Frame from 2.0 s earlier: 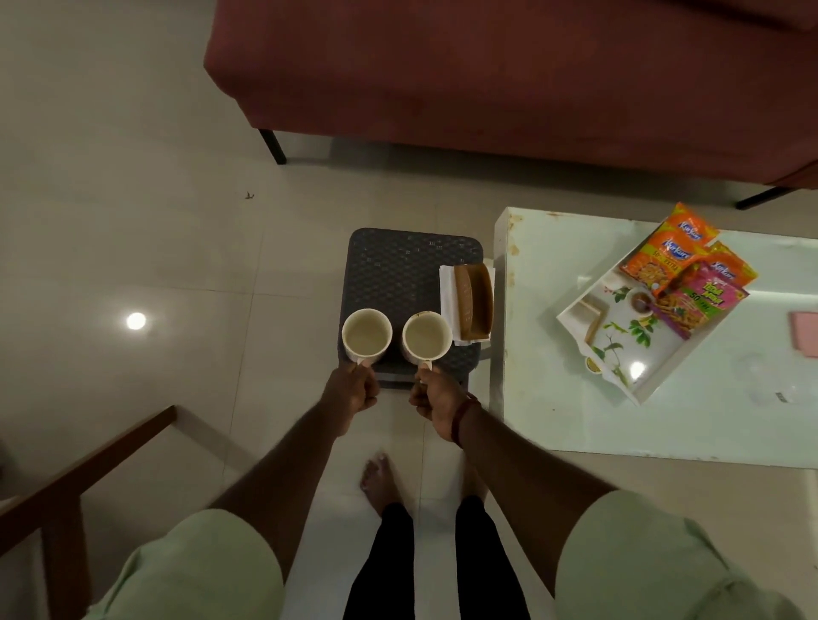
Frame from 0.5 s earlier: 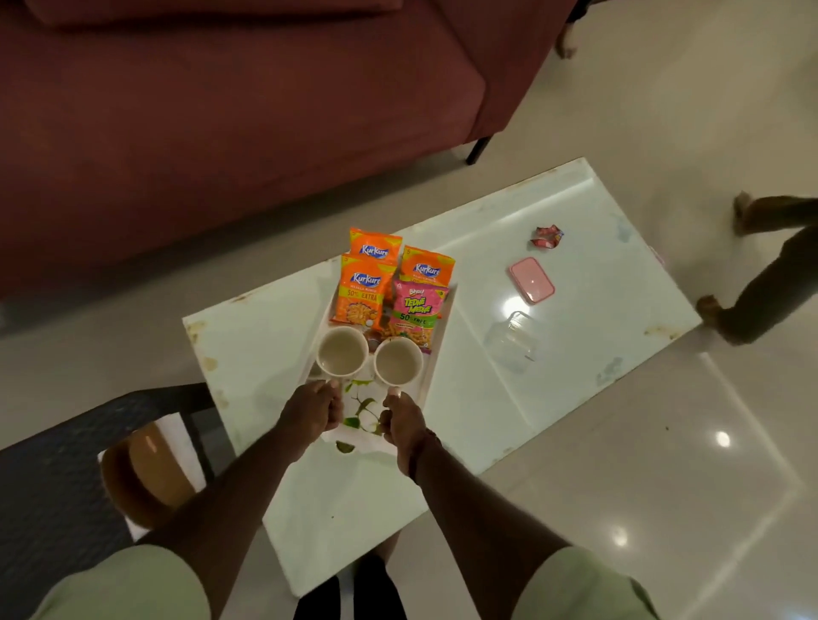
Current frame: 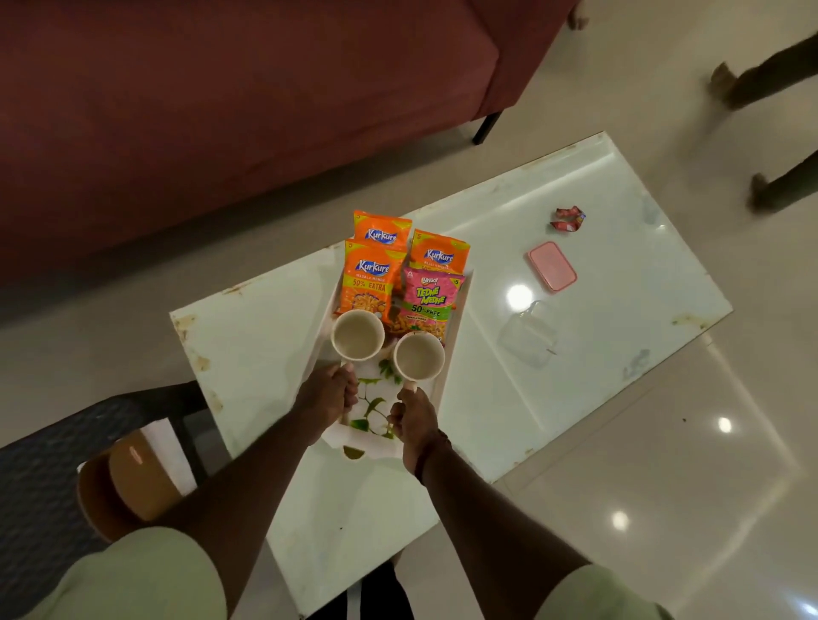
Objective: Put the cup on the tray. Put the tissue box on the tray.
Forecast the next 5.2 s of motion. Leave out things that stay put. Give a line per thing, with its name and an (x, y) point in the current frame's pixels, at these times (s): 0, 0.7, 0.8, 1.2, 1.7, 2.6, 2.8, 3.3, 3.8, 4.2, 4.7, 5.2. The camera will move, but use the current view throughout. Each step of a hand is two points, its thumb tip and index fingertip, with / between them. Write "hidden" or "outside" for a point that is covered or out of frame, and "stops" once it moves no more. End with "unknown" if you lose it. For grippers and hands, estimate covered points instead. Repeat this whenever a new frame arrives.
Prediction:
wooden tissue holder: (125, 486) (125, 486) (125, 486) (125, 486) (132, 495) (234, 467) (314, 433) (354, 407) stops
stack of white tissues: (167, 454) (167, 454) (167, 454) (167, 454) (167, 454) (167, 454) (167, 454) (167, 454) (167, 454) (167, 454) (171, 470) (172, 458)
left hand: (348, 365)/(354, 383) (333, 369)/(311, 364) (300, 377)/(279, 369) (86, 530)/(70, 524) (68, 538)/(76, 520) (191, 476)/(185, 448) (289, 449)/(276, 429) (347, 412)/(340, 411) (306, 410)/(293, 406) (132, 499)/(103, 499) (131, 504)/(93, 514) (156, 492)/(149, 489)
right hand: (403, 395)/(396, 401) (412, 381)/(430, 389) (389, 389)/(421, 380) (196, 486)/(247, 429) (82, 567)/(144, 493) (238, 515)/(254, 467) (327, 475)/(334, 436) (380, 433)/(387, 404) (358, 445)/(380, 389) (199, 486)/(229, 436) (148, 503)/(192, 463) (157, 492)/(173, 483)

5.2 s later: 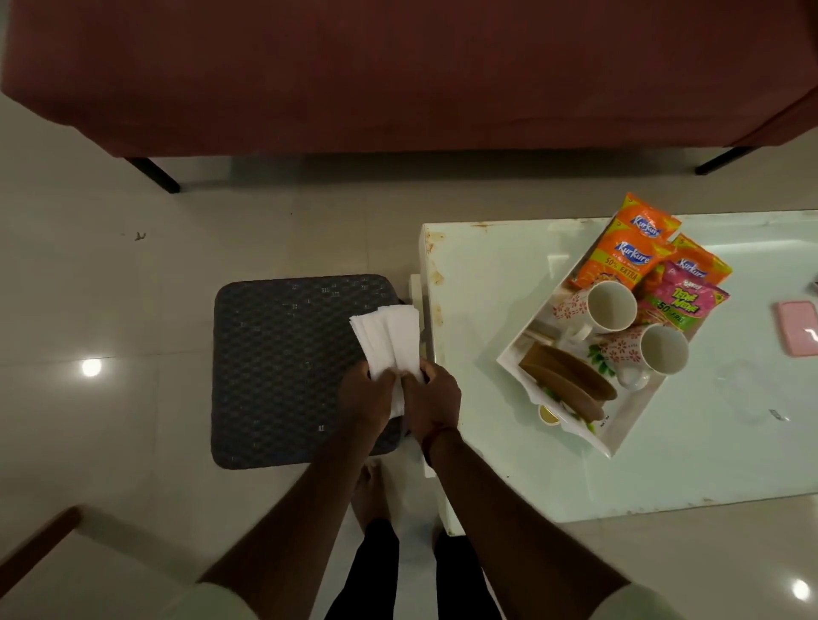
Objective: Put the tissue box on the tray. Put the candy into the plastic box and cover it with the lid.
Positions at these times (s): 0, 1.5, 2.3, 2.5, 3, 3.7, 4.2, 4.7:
stack of white tissues: (390, 346) (577, 365) (598, 393) stops
left hand: (394, 367)/(380, 362) (566, 425)/(549, 398) (735, 497)/(719, 401) outside outside outside outside outside
right hand: (404, 368)/(408, 367) (597, 395)/(611, 367) (791, 539)/outside outside outside outside outside outside

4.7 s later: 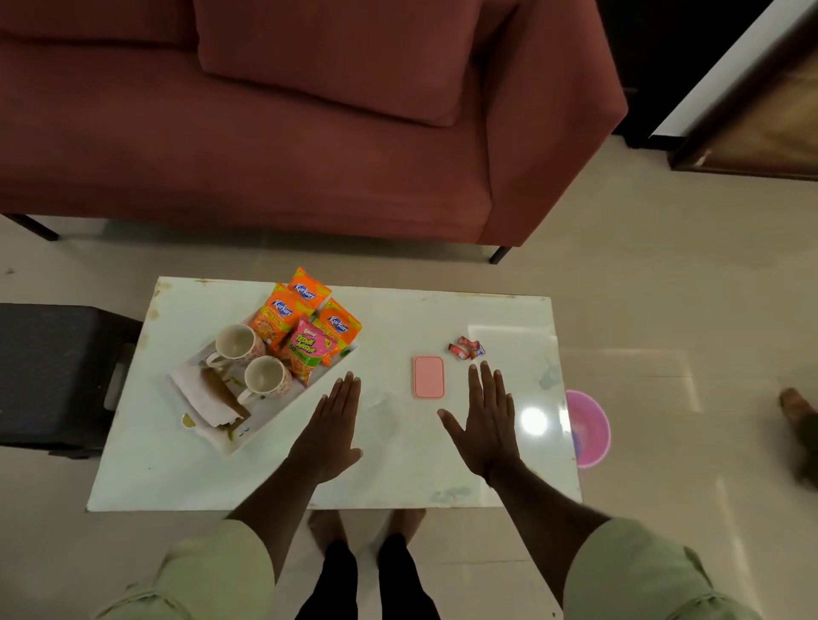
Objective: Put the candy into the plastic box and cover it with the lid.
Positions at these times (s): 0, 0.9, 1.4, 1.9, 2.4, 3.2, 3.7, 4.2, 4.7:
red wrapped candies: (465, 348) (465, 348) (458, 352) (425, 364) (380, 396) (381, 398) (379, 394) hidden hidden
clear plastic box: (380, 423) (380, 423) (380, 423) (387, 402) (383, 402) (383, 399) stops
pink plastic lid: (428, 377) (428, 377) (428, 377) (428, 377) (428, 377) (428, 367) (432, 375) (385, 393) (384, 393)
left hand: (368, 449)/(353, 378) (394, 453)/(359, 385) (396, 446)/(369, 387) (392, 429)/(376, 375) (390, 425)/(379, 370) (383, 429)/(376, 372) (384, 429)/(371, 362) (367, 391)/(365, 385) (367, 389)/(364, 388)
right hand: (444, 410)/(476, 367) (458, 364)/(462, 337) (467, 357)/(456, 353) (426, 371)/(418, 362) (391, 406)/(376, 389) (403, 376)/(439, 360) (437, 373)/(431, 376) (393, 390)/(399, 387) (398, 388)/(398, 385)

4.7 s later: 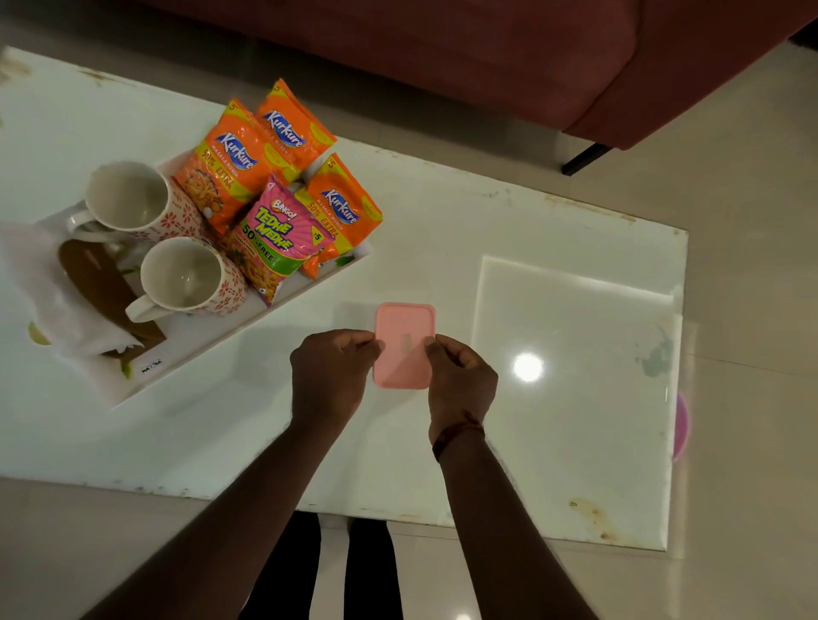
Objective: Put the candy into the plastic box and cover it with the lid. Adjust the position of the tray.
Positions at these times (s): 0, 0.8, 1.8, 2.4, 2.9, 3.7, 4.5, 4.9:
clear plastic box: (404, 350) (400, 353) (399, 350) (395, 350) (396, 354) (398, 353) (386, 352) (386, 352)
pink plastic lid: (404, 345) (399, 348) (399, 347) (396, 345) (396, 350) (399, 351) (368, 340) (368, 340)
left hand: (377, 337)/(371, 332) (375, 342)/(371, 342) (382, 311)/(373, 314) (371, 309)/(370, 309) (369, 349)/(354, 342) (378, 373)/(368, 368) outside/(6, 404) (34, 336)/(31, 330)
right hand: (431, 342)/(431, 337) (428, 345)/(425, 341) (420, 313)/(422, 318) (419, 310)/(413, 315) (417, 363)/(422, 357) (417, 373)/(420, 374) (368, 174)/(384, 178) (344, 156)/(340, 183)

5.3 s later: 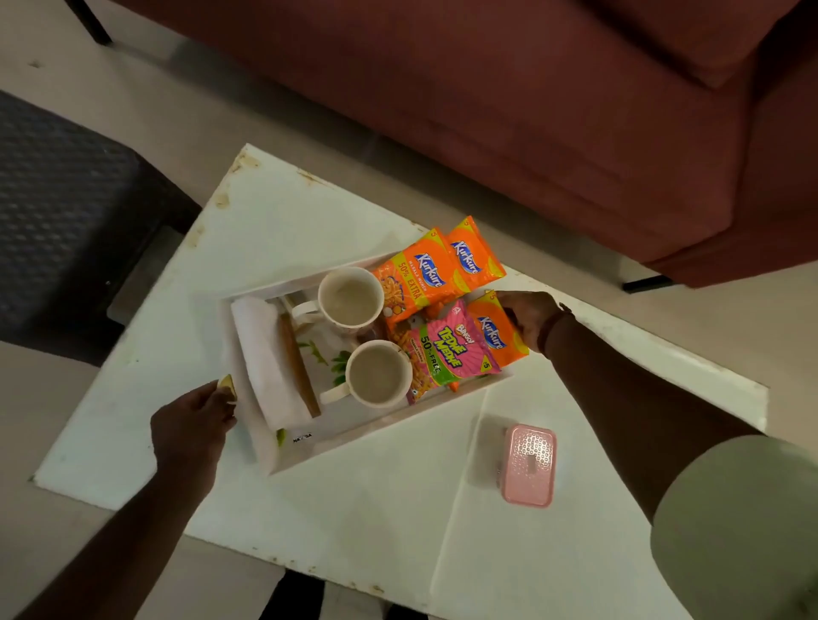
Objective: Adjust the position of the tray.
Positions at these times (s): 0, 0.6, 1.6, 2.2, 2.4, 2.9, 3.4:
white mug with red floral pattern: (350, 299) (367, 274) (383, 284) stops
white mug with red floral pattern: (378, 373) (344, 355) (353, 356) stops
wooden tissue holder: (298, 364) (285, 301) (305, 300) stops
stack of white tissues: (266, 363) (257, 280) (282, 279) stops
clear plastic box: (524, 465) (524, 465) (524, 465) (523, 463) (523, 462) (519, 464) (533, 444)
pink plastic lid: (529, 465) (529, 465) (529, 465) (529, 465) (533, 462) (534, 469) (553, 449)
white tray with leaf print: (371, 348) (362, 329) (372, 331) stops
left hand: (230, 389)/(230, 379) (215, 280)/(214, 274) (245, 273)/(245, 271) (224, 313)/(196, 283) (271, 430)/(250, 409) (500, 498)/(486, 483) (514, 456)/(504, 446)
right hand: (486, 296)/(484, 307) (504, 358)/(491, 370) (505, 372)/(493, 381) (519, 412)/(555, 398) (497, 472)/(557, 453) (554, 498)/(541, 495) (559, 478)/(547, 467)

